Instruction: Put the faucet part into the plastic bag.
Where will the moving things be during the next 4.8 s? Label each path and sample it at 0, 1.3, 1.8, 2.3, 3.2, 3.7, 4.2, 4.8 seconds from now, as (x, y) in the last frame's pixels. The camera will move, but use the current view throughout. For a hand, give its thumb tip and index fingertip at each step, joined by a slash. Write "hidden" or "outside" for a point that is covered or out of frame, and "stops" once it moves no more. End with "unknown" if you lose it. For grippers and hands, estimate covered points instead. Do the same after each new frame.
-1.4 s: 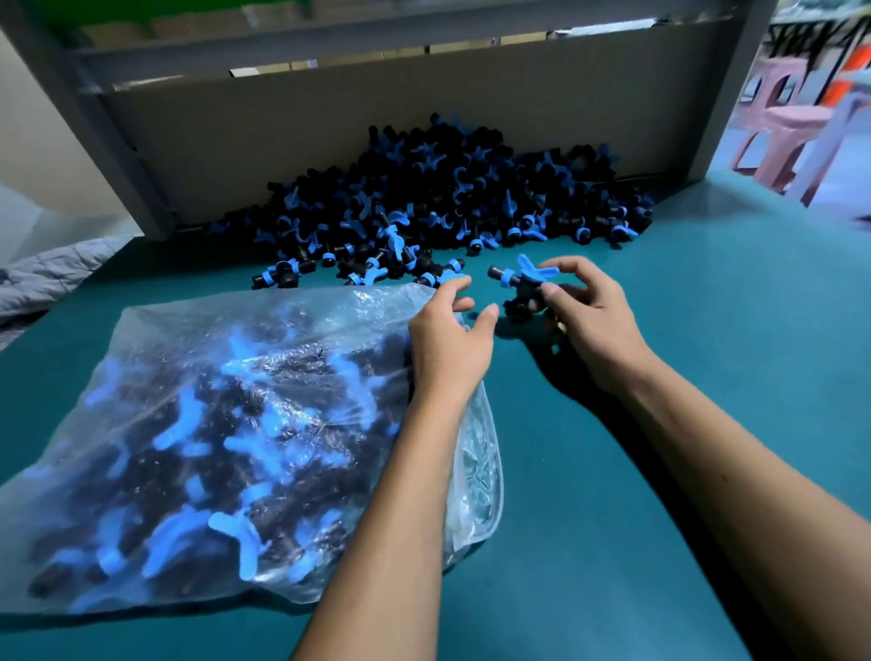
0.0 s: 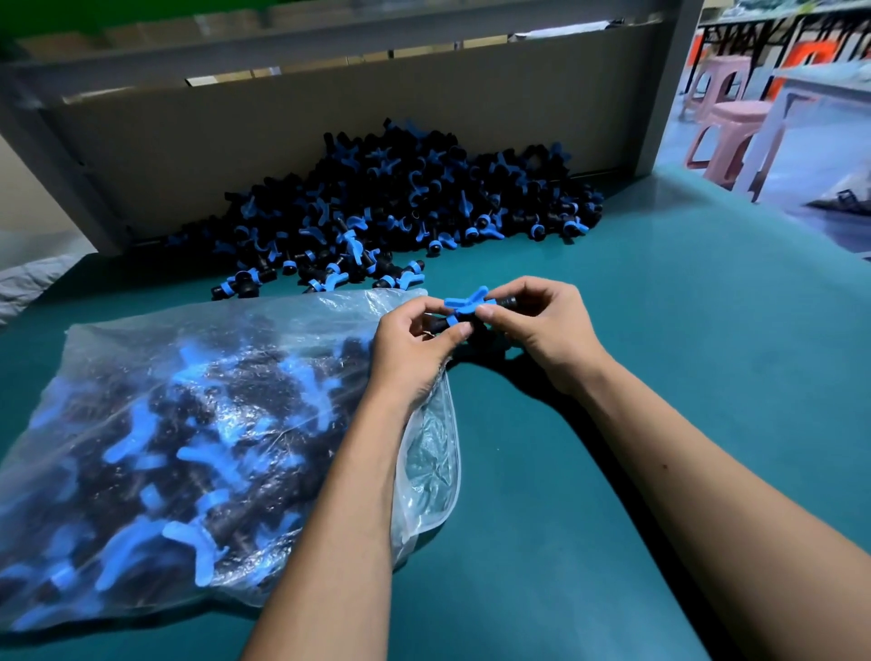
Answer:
clear plastic bag of faucet parts: (218, 457) (220, 457) (161, 462) (189, 462) (207, 461) stops
black faucet part with blue handle: (471, 311) (476, 273) hidden hidden hidden hidden hidden hidden
black faucet part with blue handle: (399, 278) hidden hidden hidden (476, 290) (483, 312) (472, 306) (470, 307)
left hand: (468, 328)/(455, 314) (398, 226)/(407, 239) (424, 188)/(427, 186) (378, 244)/(386, 243) (443, 303)/(440, 288) (453, 305)/(453, 302) (468, 319)/(457, 314) (459, 316)/(450, 317)

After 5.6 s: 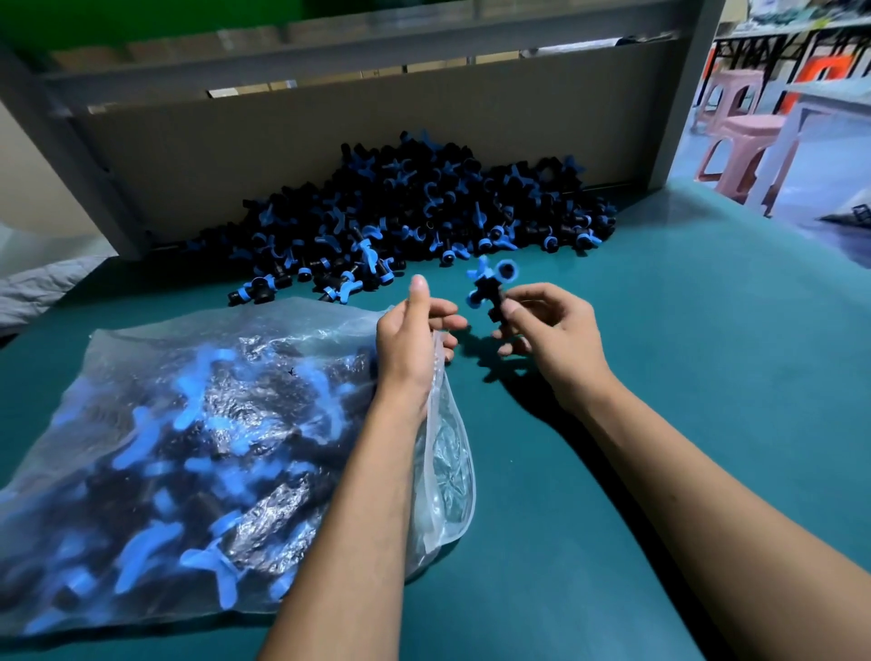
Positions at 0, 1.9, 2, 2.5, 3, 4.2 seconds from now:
black faucet part with blue handle: hidden hidden hidden (573, 234) (517, 280) (492, 300)
left hand: (416, 281)/(451, 315) (441, 261)/(450, 290) (443, 290)/(448, 318) (452, 309)/(449, 336) (449, 311)/(452, 326) (448, 308)/(450, 307)
right hand: (506, 305)/(505, 306) (478, 295)/(462, 293) (493, 291)/(486, 283) (519, 281)/(554, 229) (521, 296)/(527, 290) (523, 292)/(527, 294)

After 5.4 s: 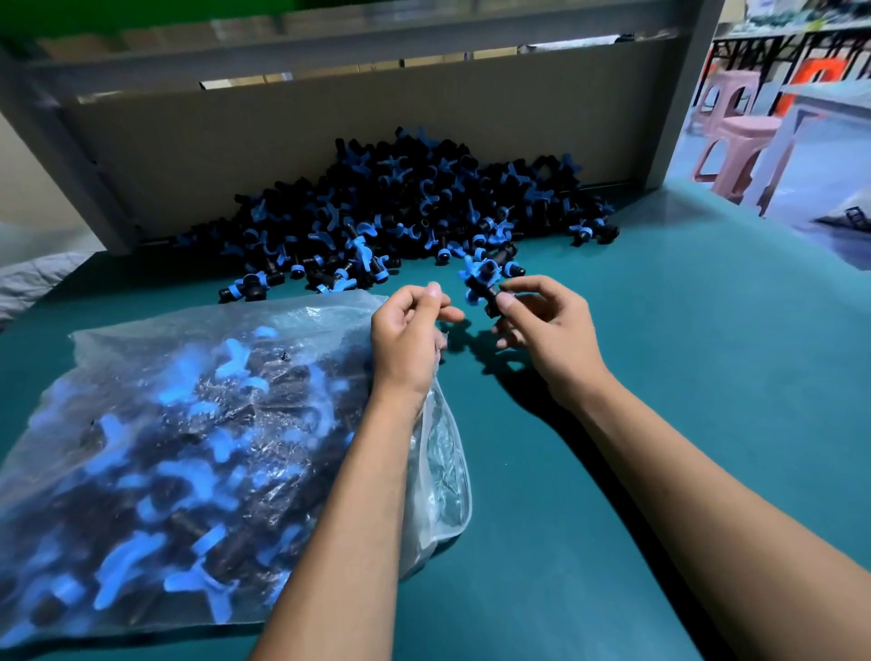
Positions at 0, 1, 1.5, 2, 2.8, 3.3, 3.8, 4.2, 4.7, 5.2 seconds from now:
clear plastic bag of faucet parts: (225, 463) (182, 472) (163, 467) (206, 472) (211, 477) stops
black faucet part with blue handle: (502, 259) (502, 259) (502, 259) (502, 259) (471, 295) (482, 310) (488, 305) (482, 303) (477, 291) (498, 273)
left hand: (431, 288)/(443, 308) (432, 186)/(440, 205) (445, 175)/(453, 192) (440, 239)/(446, 261) (439, 320)/(438, 308) (471, 318)/(468, 306) (453, 315)/(455, 310) (453, 310)/(453, 313) (452, 304)/(452, 316) (392, 260)/(418, 278)
right hand: (502, 298)/(503, 293) (387, 347)/(388, 344) unknown

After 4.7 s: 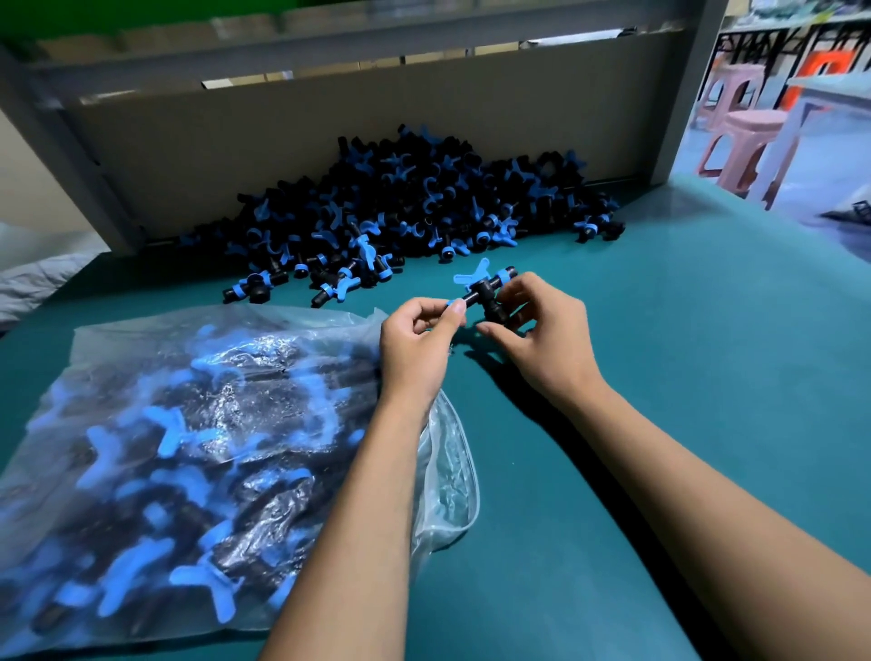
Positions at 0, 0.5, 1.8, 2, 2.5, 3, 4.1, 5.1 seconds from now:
clear plastic bag of faucet parts: (218, 477) (223, 474) (182, 478) (208, 477) stops
black faucet part with blue handle: (482, 289) (501, 269) hidden hidden hidden hidden hidden hidden
heap of black and blue faucet parts: (408, 204) (408, 204) (408, 204) (408, 204) (408, 204) (412, 198) (433, 221) (433, 221)
left hand: (457, 302)/(457, 314) (397, 257)/(423, 276) (432, 216)/(438, 228) (426, 277)/(433, 288) (393, 314)/(396, 299) (357, 307)/(349, 297) (451, 301)/(444, 296) (458, 314)/(450, 300)
right hand: (480, 327)/(503, 305) (522, 292)/(503, 299) (387, 316)/(391, 321) (468, 296)/(454, 288) (387, 271)/(336, 240) (367, 276)/(371, 249) (484, 292)/(497, 304) (506, 288)/(499, 286)

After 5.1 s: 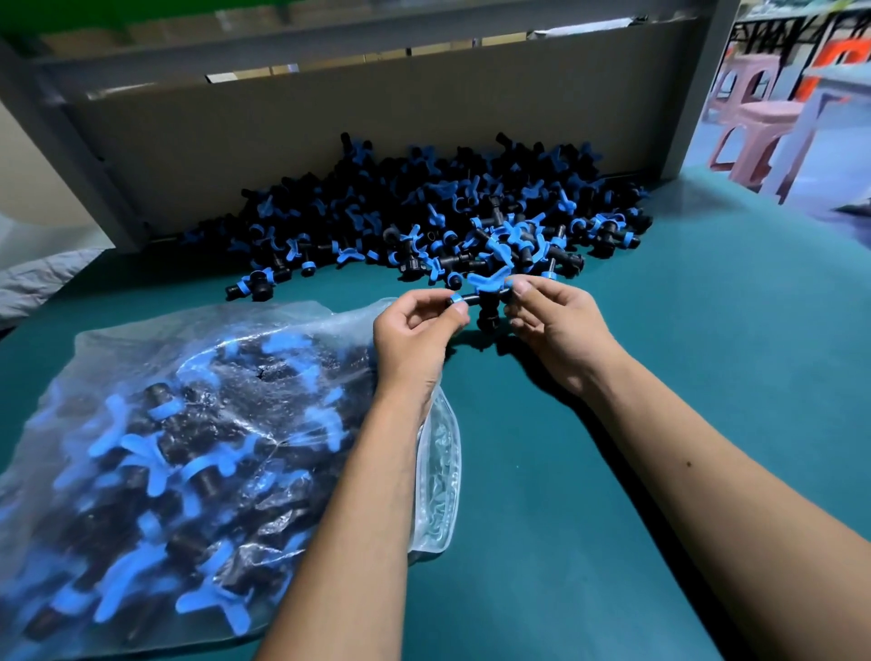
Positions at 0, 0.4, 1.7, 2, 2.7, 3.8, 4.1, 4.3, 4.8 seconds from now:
black faucet part with blue handle: (489, 296) (473, 308) (517, 256) (418, 337) hidden hidden hidden hidden hidden
black faucet part with blue handle: hidden hidden hidden (546, 268) (546, 268) (550, 278) (533, 276) (518, 283) (502, 300)
left hand: (462, 313)/(454, 298) (476, 329)/(464, 308) (393, 335)/(438, 272) (383, 290)/(393, 222) (441, 274)/(475, 224) (428, 352)/(459, 327) (428, 353)/(459, 328) (432, 351)/(460, 328) (440, 332)/(451, 321)
right hand: (512, 286)/(504, 284) (488, 307)/(488, 296) (528, 281)/(519, 275) (441, 350)/(438, 326) (407, 365)/(410, 361) (535, 312)/(561, 279) (540, 304)/(563, 285) (527, 320)/(521, 272) (519, 312)/(515, 283)

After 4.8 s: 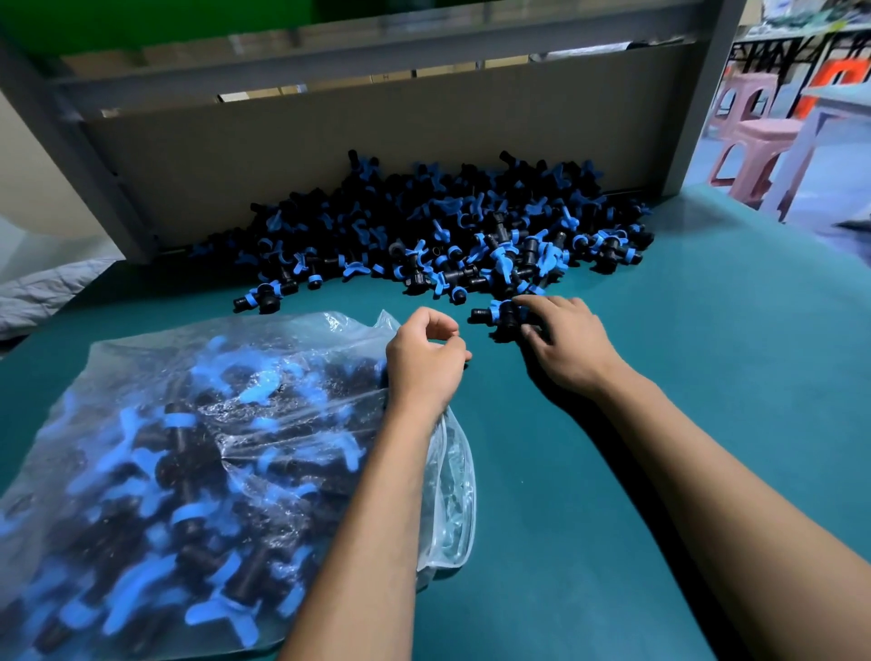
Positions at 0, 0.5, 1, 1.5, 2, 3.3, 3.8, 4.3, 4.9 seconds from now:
clear plastic bag of faucet parts: (229, 484) (229, 484) (229, 484) (229, 484) (229, 484) (225, 486) (189, 488) (195, 485) (225, 481)
black faucet part with blue handle: (506, 315) (480, 313) (491, 310) (483, 324) (459, 298) (485, 302) hidden hidden hidden
left hand: (445, 346)/(456, 335) (456, 317)/(454, 314) (468, 326)/(459, 316) (481, 339)/(474, 330) (448, 311)/(439, 322) (430, 374)/(434, 366) (449, 242)/(443, 253) (434, 211)/(424, 252) (484, 306)/(467, 327)
right hand: (522, 327)/(519, 298) (506, 323)/(508, 305) (514, 310)/(515, 303) (497, 330)/(501, 316) (487, 320)/(506, 313) (490, 325)/(497, 303) (389, 349)/(433, 380) (402, 326)/(404, 339) (509, 323)/(517, 313)

